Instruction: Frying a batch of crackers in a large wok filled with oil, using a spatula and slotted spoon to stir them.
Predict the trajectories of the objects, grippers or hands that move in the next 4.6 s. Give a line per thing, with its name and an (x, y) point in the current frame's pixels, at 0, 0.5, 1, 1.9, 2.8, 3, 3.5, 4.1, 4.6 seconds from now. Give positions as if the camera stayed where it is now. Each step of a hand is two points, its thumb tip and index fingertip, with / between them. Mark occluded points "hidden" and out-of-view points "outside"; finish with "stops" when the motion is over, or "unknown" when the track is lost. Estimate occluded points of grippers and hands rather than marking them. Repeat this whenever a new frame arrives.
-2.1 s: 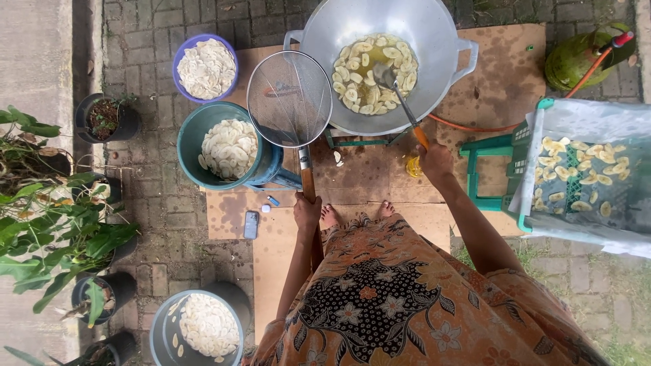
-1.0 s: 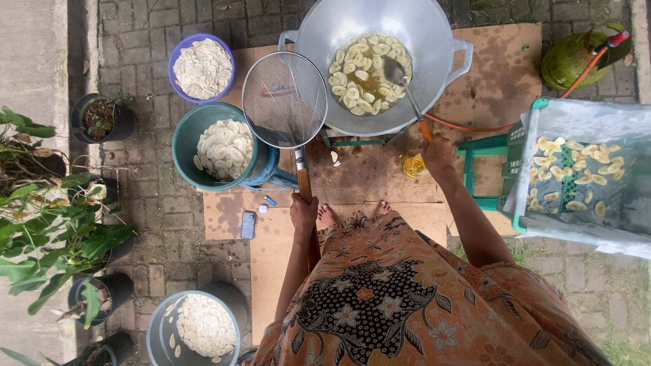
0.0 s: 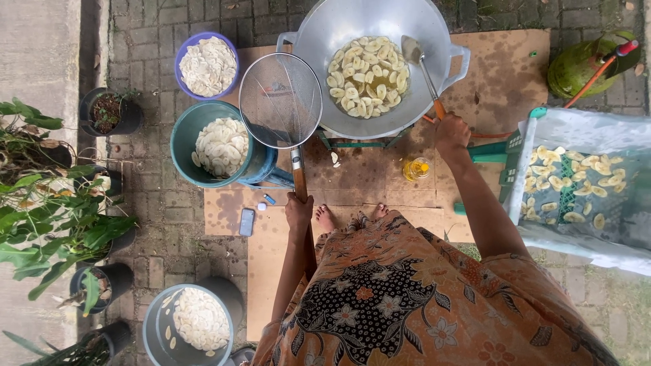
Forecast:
wire mesh strainer with wooden handle: (284, 113) (282, 113) (283, 113) (279, 113) (255, 108) (248, 110) (224, 112) (212, 110) (208, 107)
metal spatula with orange handle: (426, 78) (417, 96) (403, 77) (362, 77) (374, 116) (365, 118) (353, 117) (365, 129) (353, 110)
left hand: (311, 197)/(297, 196) (311, 197)/(298, 196) (311, 197)/(297, 196) (307, 198)/(293, 197) (290, 197)/(276, 195) (289, 198)/(276, 196) (278, 201)/(268, 201) (269, 203)/(259, 202) (264, 201)/(254, 200)
right hand: (436, 120)/(449, 124) (431, 130)/(445, 136) (416, 114)/(426, 120) (372, 110)/(383, 115) (386, 161)/(396, 168) (376, 161)/(387, 168) (367, 150)/(377, 158) (377, 167)/(385, 172) (362, 146)/(370, 153)

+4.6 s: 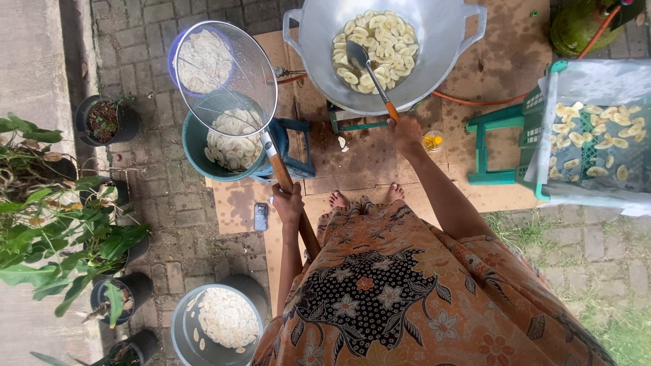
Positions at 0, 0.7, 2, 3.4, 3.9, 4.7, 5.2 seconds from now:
wire mesh strainer with wooden handle: (232, 91) (228, 86) (275, 84) (278, 65) (279, 51) (277, 62) (277, 64)
metal spatula with orange handle: (375, 83) (391, 85) (396, 94) (422, 101) (422, 101) (395, 72) (402, 33)
left hand: (297, 184)/(286, 185) (295, 180)/(284, 182) (335, 178)/(321, 179) (323, 167)/(310, 167) (323, 165)/(309, 164) (325, 170)/(312, 170) (322, 171)/(308, 171)
right hand: (389, 119)/(397, 126) (406, 121)/(417, 125) (410, 135)/(421, 121) (457, 133)/(452, 110) (449, 79)/(454, 76) (411, 109)/(421, 106) (415, 78)/(422, 85)

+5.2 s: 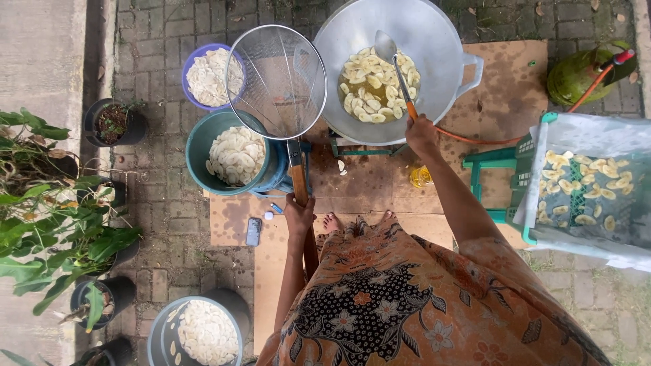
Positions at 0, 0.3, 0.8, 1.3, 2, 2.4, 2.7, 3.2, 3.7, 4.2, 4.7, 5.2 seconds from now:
wire mesh strainer with wooden handle: (280, 95) (280, 97) (279, 96) (283, 95) (298, 102) (299, 104) (298, 103) (302, 105) stops
metal spatula with orange handle: (400, 76) (385, 76) (385, 88) (401, 97) (407, 95) (416, 112) (420, 121) (422, 97) (389, 89) (401, 100) (402, 119) (439, 115)
left hand: (313, 198)/(300, 196) (309, 199)/(296, 197) (306, 198)/(294, 195) (307, 194)/(296, 193) (323, 196)/(311, 195) stops
right hand: (409, 117)/(416, 124) (392, 106)/(400, 110) (397, 124)/(405, 128) (407, 140)/(416, 145) (417, 126)/(426, 131) (429, 147)/(438, 150) (438, 159)/(448, 162) (435, 136)/(441, 142) (404, 124)/(413, 130) (412, 139)/(421, 146) (416, 157)/(427, 160) (442, 167)/(448, 176)

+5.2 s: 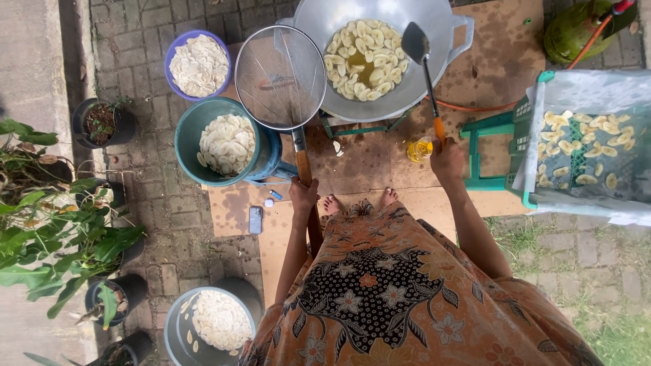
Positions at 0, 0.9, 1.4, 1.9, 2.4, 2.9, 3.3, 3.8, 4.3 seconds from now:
metal spatula with orange handle: (428, 83) (408, 89) (404, 86) (410, 107) (409, 103) (415, 96) (421, 106) (405, 75) (392, 76)
right hand: (435, 137)/(442, 146) (425, 127)/(436, 129) (422, 126)/(433, 130) (425, 143)/(437, 149) (424, 142)/(435, 146) (430, 140)/(440, 148) (433, 148)/(441, 157) (422, 113)/(430, 115) (413, 114)/(423, 116)

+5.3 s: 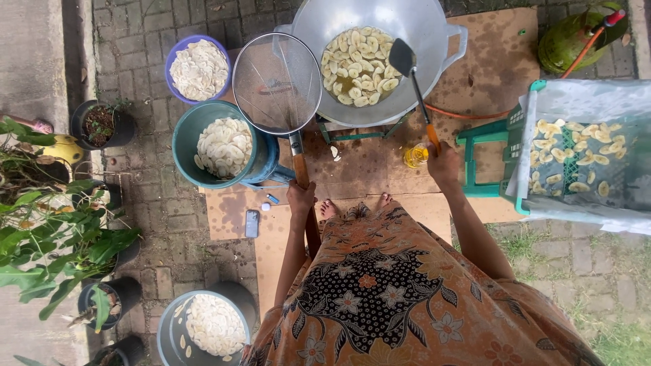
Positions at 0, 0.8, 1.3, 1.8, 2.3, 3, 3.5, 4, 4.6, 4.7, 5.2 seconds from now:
metal spatula with orange handle: (418, 94) (387, 94) (379, 95) (415, 112) (431, 120) (422, 119) (390, 99) (399, 89) (391, 82) (385, 80) (395, 89)
right hand: (429, 143)/(437, 150) (405, 132)/(416, 138) (399, 128)/(410, 129) (426, 161)/(426, 169) (441, 168)/(437, 176) (430, 162)/(429, 171) (402, 137)/(413, 143) (408, 131)/(418, 135) (402, 118)/(411, 122) (401, 117)/(409, 122) (405, 124)/(415, 131)

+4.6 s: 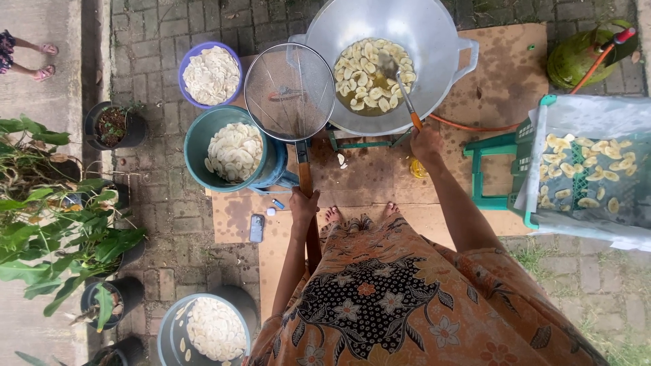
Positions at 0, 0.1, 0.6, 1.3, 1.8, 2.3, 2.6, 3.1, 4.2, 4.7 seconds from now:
metal spatula with orange handle: (404, 94) (397, 91) (408, 100) (408, 110) (408, 102) (423, 82) (423, 87) (430, 121) (432, 132) (430, 90)
right hand: (413, 129)/(422, 133) (412, 128)/(420, 133) (416, 135)/(426, 142) (419, 147)/(429, 154) (423, 136)/(433, 143) (433, 123)/(440, 129) (431, 117)/(439, 124) (447, 172)/(426, 179) (434, 180)/(426, 188) (440, 135)/(447, 143)

